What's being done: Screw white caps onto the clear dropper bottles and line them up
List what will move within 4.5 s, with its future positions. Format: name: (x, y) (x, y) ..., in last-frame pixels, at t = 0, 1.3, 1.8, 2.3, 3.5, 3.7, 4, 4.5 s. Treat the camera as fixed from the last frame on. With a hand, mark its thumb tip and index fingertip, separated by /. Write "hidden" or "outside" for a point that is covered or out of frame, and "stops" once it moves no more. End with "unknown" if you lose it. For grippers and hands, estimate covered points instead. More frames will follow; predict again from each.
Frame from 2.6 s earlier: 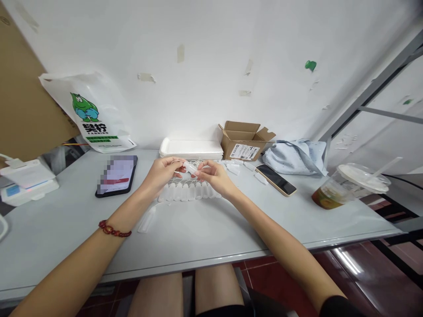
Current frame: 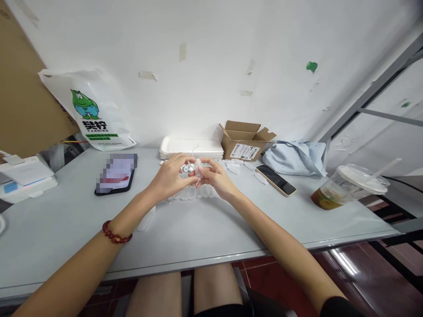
clear dropper bottle with white cap: (146, 220) (146, 220) (146, 220) (146, 220) (137, 224) (137, 223) (142, 223) (144, 220)
clear dropper bottle: (198, 170) (193, 177) (156, 224) (155, 226) (155, 222) stops
small white cap: (197, 162) (194, 171) hidden hidden (161, 210) stops
left hand: (197, 176)/(197, 164) (192, 183)/(195, 170) (150, 231)/(168, 214) unknown
right hand: (198, 166)/(198, 163) (191, 173)/(192, 173) (167, 224)/(170, 218) (158, 240)/(169, 223) (148, 244)/(167, 216) (150, 241)/(164, 212) stops

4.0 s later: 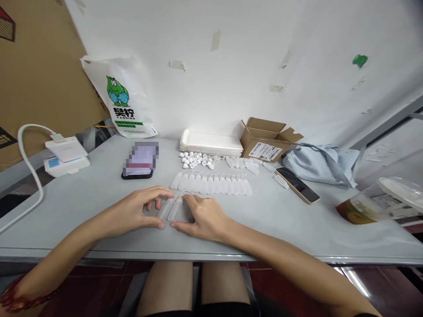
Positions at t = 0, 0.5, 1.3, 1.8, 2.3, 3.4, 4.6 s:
left hand: (165, 221)/(174, 200) (167, 219)/(173, 196) (165, 220)/(173, 194) (199, 164)/(199, 165) (211, 161)/(213, 164) (213, 157)/(211, 157) (216, 164)/(224, 156)
right hand: (172, 226)/(182, 202) (171, 228)/(182, 205) (167, 231)/(183, 205) (221, 161)/(223, 161) (230, 164)/(225, 162) (217, 165)/(218, 162) (217, 165)/(219, 156)

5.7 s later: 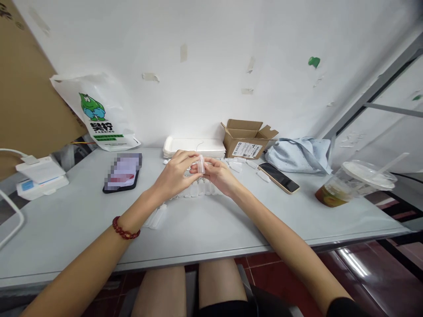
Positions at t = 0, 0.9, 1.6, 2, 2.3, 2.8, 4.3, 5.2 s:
clear dropper bottle: (201, 166) (163, 223) (167, 217) stops
small white cap: (201, 158) hidden hidden hidden (172, 207) stops
left hand: (201, 172)/(204, 160) (159, 234)/(172, 211) (162, 227)/(175, 204) (166, 227)/(177, 203) (182, 189)/(185, 184) (192, 166)/(197, 170) (192, 169)/(202, 160) (197, 164)/(198, 164)
right hand: (202, 162)/(198, 161) (171, 224)/(172, 225) (176, 217)/(175, 216) (176, 217)/(173, 216) (195, 181)/(193, 186) (215, 164)/(216, 165) (198, 166)/(197, 165) (196, 169)/(199, 165)

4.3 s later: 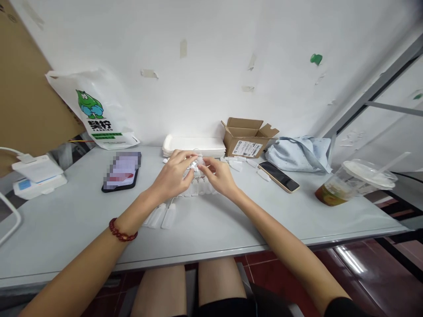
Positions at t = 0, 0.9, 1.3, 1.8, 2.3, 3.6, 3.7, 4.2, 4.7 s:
clear dropper bottle: (200, 164) (201, 165) (200, 166) (198, 166) (204, 166) (176, 214) stops
small white cap: (196, 159) (197, 161) (197, 161) (194, 162) hidden hidden hidden (178, 204) (178, 204)
left hand: (192, 168)/(202, 159) (197, 163)/(198, 163) (200, 162)/(201, 164) (194, 162)/(196, 158) (202, 182)/(206, 166) (171, 222)/(178, 206) (170, 223)/(176, 204) (157, 231)/(155, 202) (157, 231)/(155, 203)
right hand: (198, 164)/(197, 163) (196, 167)/(199, 163) (194, 169)/(199, 164) (195, 169)/(199, 165) (196, 167)/(205, 167) (183, 219)/(182, 214) (182, 221)/(182, 214) (181, 225)/(182, 212) (182, 226)/(182, 210)

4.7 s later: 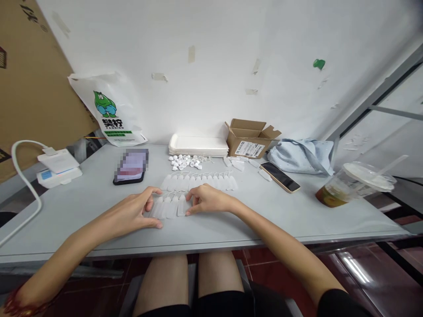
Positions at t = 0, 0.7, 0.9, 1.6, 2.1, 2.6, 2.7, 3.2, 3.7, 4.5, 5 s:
clear dropper bottle: hidden hidden hidden (225, 161) (226, 163) (203, 167) (200, 168) (201, 164) stops
small white cap: hidden hidden hidden hidden (197, 141) (191, 144) (196, 151) (196, 152) (199, 155) (204, 156) (203, 157)
left hand: (163, 221)/(161, 197) (176, 178)/(172, 176) (187, 167)/(187, 169) unknown
right hand: (185, 218)/(185, 204) (198, 183)/(203, 186) (216, 163)/(217, 168) (231, 162)/(224, 162) (229, 160)/(223, 161) (203, 171)/(206, 164) (201, 172)/(204, 164) (203, 169)/(198, 158) (203, 170)/(203, 159) (204, 164)/(206, 157) (203, 166)/(205, 159)

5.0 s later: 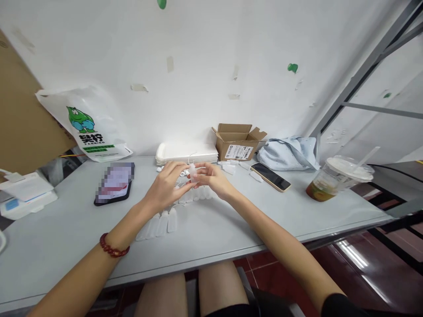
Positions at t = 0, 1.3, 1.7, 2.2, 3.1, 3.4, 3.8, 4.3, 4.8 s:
clear dropper bottle: (193, 173) (182, 224) stops
clear dropper bottle: hidden hidden hidden hidden (225, 166) (224, 166) (216, 166) (203, 170) (199, 171)
small white cap: (192, 166) hidden hidden hidden (181, 211) stops
left hand: (193, 182)/(193, 169) (179, 231)/(188, 217) (178, 229)/(186, 216) (176, 230)/(185, 211) (182, 170)/(191, 170) (183, 170)/(193, 166) (174, 173)/(185, 161) (182, 175)/(196, 165) (186, 178)/(197, 170)
right hand: (191, 176)/(193, 169) (193, 218)/(197, 222) (191, 221)/(192, 224) (190, 221)/(192, 224) (230, 170)/(226, 168) (228, 174)/(225, 171) (216, 169)/(214, 164) (204, 173)/(199, 164) (201, 174)/(196, 167)

